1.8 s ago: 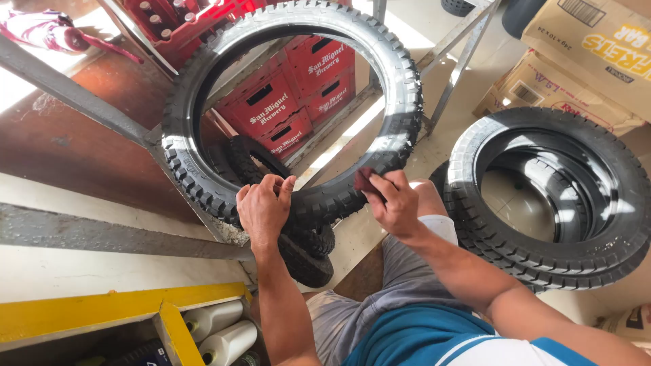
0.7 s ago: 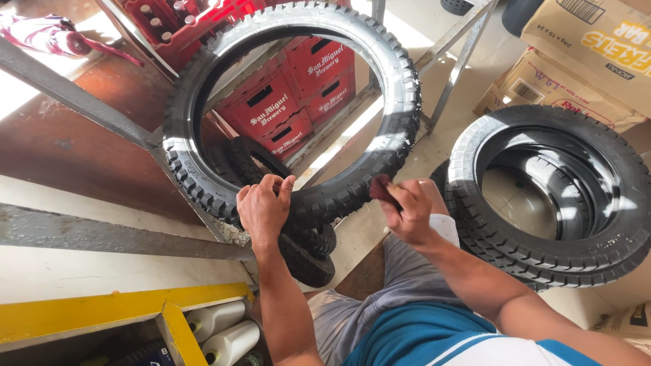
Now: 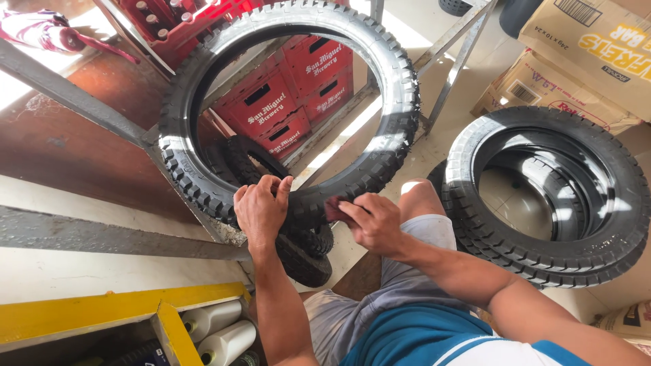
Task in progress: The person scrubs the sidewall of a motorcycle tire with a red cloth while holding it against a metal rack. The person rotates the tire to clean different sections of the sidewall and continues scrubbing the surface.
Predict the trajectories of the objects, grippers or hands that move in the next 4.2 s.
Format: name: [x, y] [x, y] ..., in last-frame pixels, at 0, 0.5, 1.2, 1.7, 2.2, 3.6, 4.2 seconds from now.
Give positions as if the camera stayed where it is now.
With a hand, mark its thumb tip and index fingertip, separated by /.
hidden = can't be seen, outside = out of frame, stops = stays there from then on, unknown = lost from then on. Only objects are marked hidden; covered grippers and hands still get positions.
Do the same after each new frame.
dark red cloth: [335, 209] [393, 162] [400, 162] [419, 143] [420, 171] [423, 159] [416, 171]
right hand: [343, 215]/[340, 204] [394, 166]/[398, 158] [398, 164]/[404, 157] [420, 142]/[428, 137] [421, 170]/[423, 164] [421, 160]/[427, 155] [412, 173]/[419, 166]

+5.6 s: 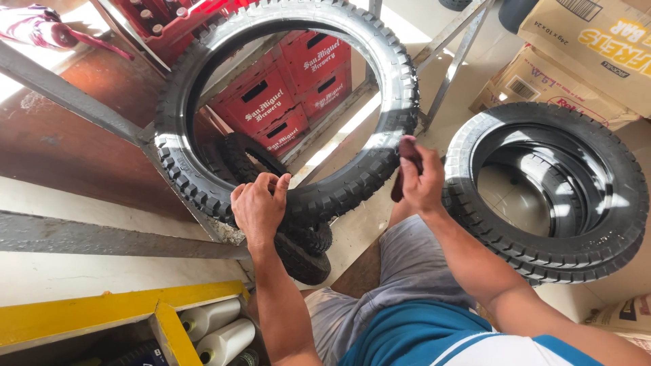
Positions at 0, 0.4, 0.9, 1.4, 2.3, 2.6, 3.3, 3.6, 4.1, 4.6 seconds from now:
dark red cloth: [408, 154] [403, 181] [396, 184] [389, 176] [361, 134] stops
right hand: [404, 157]/[410, 149] [401, 184]/[407, 177] [392, 189]/[401, 184] [385, 183]/[393, 175] [362, 140]/[374, 139] stops

